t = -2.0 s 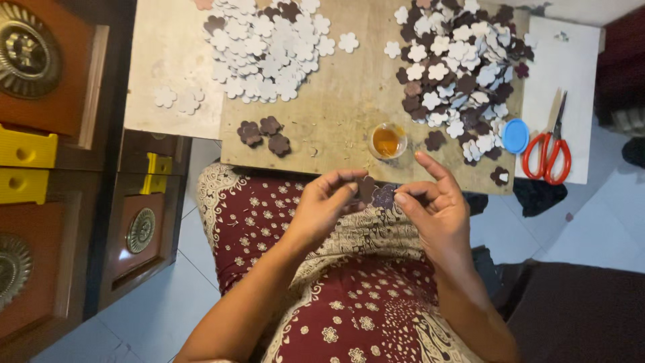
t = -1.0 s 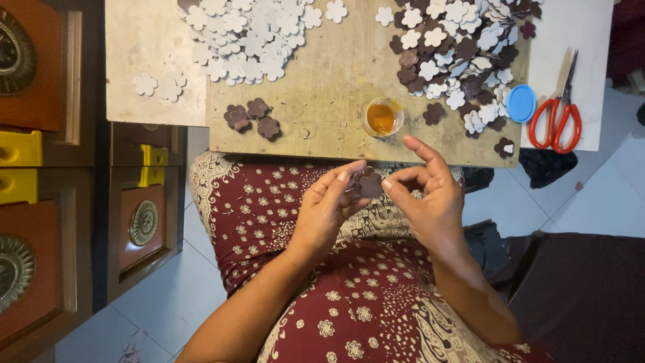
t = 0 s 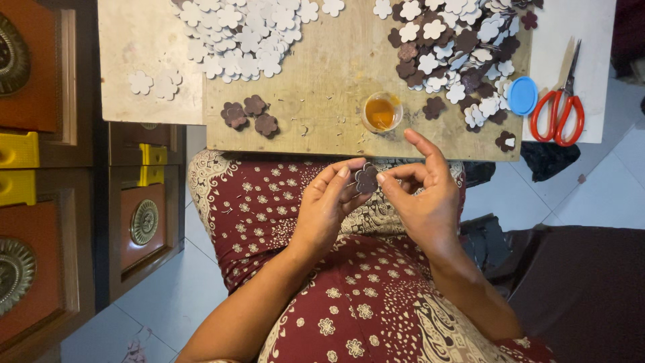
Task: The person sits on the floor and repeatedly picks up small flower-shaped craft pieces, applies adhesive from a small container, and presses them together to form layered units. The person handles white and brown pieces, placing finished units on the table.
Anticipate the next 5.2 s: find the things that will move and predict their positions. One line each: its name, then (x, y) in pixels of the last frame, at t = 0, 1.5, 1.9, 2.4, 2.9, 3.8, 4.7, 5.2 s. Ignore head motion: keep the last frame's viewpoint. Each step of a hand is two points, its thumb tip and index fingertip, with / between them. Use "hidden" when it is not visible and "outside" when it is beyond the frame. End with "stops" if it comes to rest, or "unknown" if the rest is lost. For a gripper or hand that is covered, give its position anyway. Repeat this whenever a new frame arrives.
dark brown flower piece: (367, 179) (364, 179) (362, 176) (361, 180) (370, 191) (360, 200) (355, 193) (349, 190)
brown flower piece: (362, 178) (362, 177) (360, 175) (358, 179) (357, 188) (352, 199) (351, 192) hidden
left hand: (343, 169)/(360, 164) (358, 184)/(351, 161) (355, 183)/(351, 164) (347, 174)/(355, 164) (344, 176)/(352, 168) (348, 187)/(357, 168) (346, 193)/(343, 158) (343, 193)/(337, 158)
right hand: (381, 176)/(409, 133) (383, 179)/(398, 140) (375, 180)/(403, 137) (377, 182)/(399, 133) (387, 189)/(388, 137) (372, 198)/(371, 145) (368, 185)/(379, 137) (360, 191)/(371, 144)

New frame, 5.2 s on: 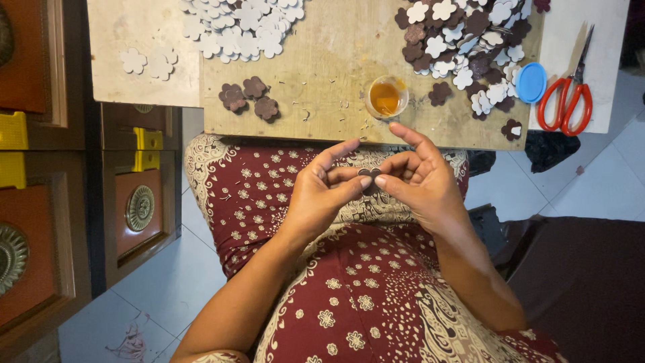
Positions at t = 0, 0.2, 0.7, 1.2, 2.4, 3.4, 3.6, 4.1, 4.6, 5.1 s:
dark brown flower piece: (370, 178) (370, 176) (370, 168) (369, 167) (371, 161) (357, 201) (354, 204) (349, 202) (299, 169) (225, 105)
left hand: (364, 182)/(356, 143) (364, 180)/(356, 143) (362, 173)/(348, 138) (362, 173)/(347, 138) (369, 175)/(341, 132) (350, 216)/(327, 179) (348, 222)/(323, 184) (336, 223)/(317, 189) (292, 181)/(264, 157) (229, 95)/(177, 71)
right hand: (382, 180)/(395, 127) (383, 176)/(397, 126) (383, 173)/(397, 127) (381, 174)/(396, 127) (383, 164)/(399, 131) (363, 213)/(374, 179) (361, 217)/(372, 184) (354, 217)/(365, 183) (359, 200)/(360, 171) (403, 164)/(415, 136)

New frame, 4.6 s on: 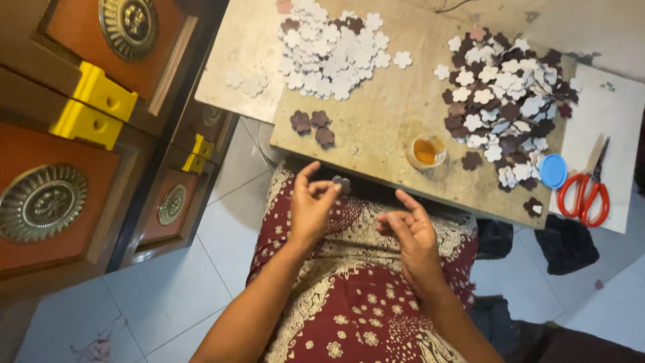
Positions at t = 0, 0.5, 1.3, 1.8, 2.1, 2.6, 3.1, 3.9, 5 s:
dark brown flower piece: (341, 186) (299, 115) (302, 123) stops
brown flower piece with white back: hidden hidden (491, 171) (399, 195) (385, 189) (385, 184) (386, 185) (402, 191) (419, 189)
left hand: (337, 188)/(318, 164) (309, 105)/(277, 79) (394, 181)/(394, 166) (391, 196)/(396, 194) (384, 188)/(388, 183) (383, 184)/(384, 176) (382, 185)/(382, 173) (393, 191)/(390, 166) (392, 170)/(391, 167)
right hand: (394, 216)/(397, 195) (438, 195)/(452, 174) (472, 165)/(509, 140) (409, 207)/(431, 177) (416, 172)/(433, 153) (411, 165)/(426, 153) (419, 180)/(437, 171) (421, 208)/(413, 184) (431, 196)/(453, 166)

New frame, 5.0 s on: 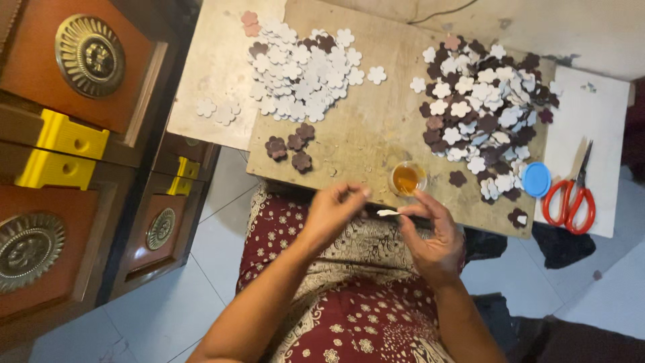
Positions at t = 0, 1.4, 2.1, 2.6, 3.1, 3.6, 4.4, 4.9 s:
brown flower piece with white back: (389, 213) (399, 220) (391, 244) (385, 250) (380, 252) (378, 251) (378, 245) (384, 247)
brown and white flower piece: hidden (369, 187) (373, 238) (371, 244) (373, 247) (376, 248) (376, 243) (382, 244)
left hand: (365, 193)/(365, 187) (363, 185)/(365, 178) (368, 242)/(376, 218) (351, 234)/(358, 210) (352, 234)/(359, 214) (361, 235)/(361, 214) (377, 248)/(363, 208) (374, 248)/(354, 205)
right hand: (402, 218)/(419, 190) (415, 226)/(435, 194) (406, 245)/(419, 206) (401, 250)/(414, 205) (394, 251)/(409, 204) (393, 253)/(410, 202) (392, 251)/(409, 209) (393, 259)/(414, 210)

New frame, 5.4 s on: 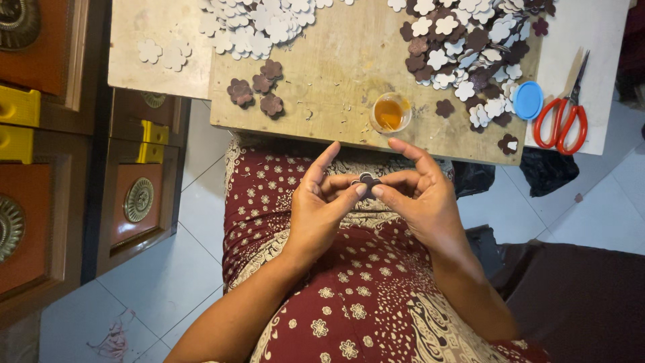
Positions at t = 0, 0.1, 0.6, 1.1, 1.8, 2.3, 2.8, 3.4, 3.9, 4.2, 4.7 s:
brown flower piece with white back: (367, 186) (367, 184) (367, 186) (370, 180) (370, 178) (366, 180) (364, 182) (354, 171) (302, 138) (245, 106) (265, 89)
left hand: (359, 189)/(336, 146) (359, 188)/(337, 146) (359, 190)/(336, 150) (342, 178)/(334, 154) (359, 191)/(338, 151) (357, 191)/(334, 150) (353, 191)/(331, 150) (347, 181)/(331, 149) (297, 137)/(271, 119) (240, 107)/(211, 101) (259, 91)/(217, 78)
right hand: (378, 191)/(393, 144) (378, 191)/(394, 143) (377, 191)/(392, 143) (381, 181)/(395, 140) (380, 183)/(396, 137) (375, 186)/(391, 137) (373, 178)/(386, 134) (361, 182)/(380, 133) (366, 179)/(382, 131) (374, 177)/(390, 135) (380, 178)/(395, 137)

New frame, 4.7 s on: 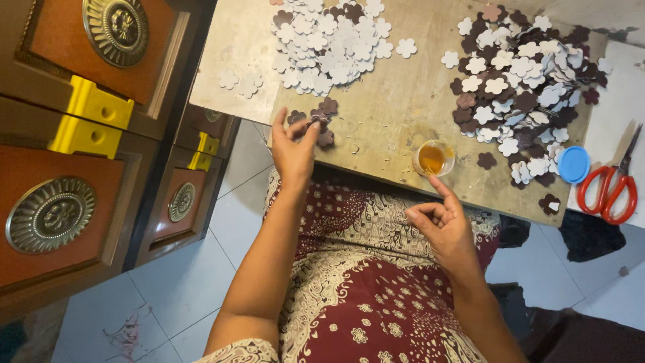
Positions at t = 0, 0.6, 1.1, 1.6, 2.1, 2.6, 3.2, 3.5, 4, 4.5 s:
brown flower piece: hidden hidden hidden hidden hidden (350, 99) (379, 201) (377, 195) (376, 188) (399, 206)
left hand: (315, 122)/(281, 106) (341, 73)/(333, 59) (329, 96)/(317, 86) (325, 110)/(317, 91) (318, 79)/(327, 73) (339, 96)/(342, 96) (372, 193)/(377, 188) (369, 191)/(374, 183) (369, 188)/(371, 176) (388, 207)/(390, 182)
right hand: (412, 214)/(431, 179) (448, 205)/(474, 177) (441, 194)/(467, 165) (383, 191)/(400, 156) (403, 189)/(414, 162) (445, 189)/(441, 172) (413, 173)/(428, 157) (419, 174)/(436, 162) (410, 201)/(424, 199) (420, 227)/(409, 210)

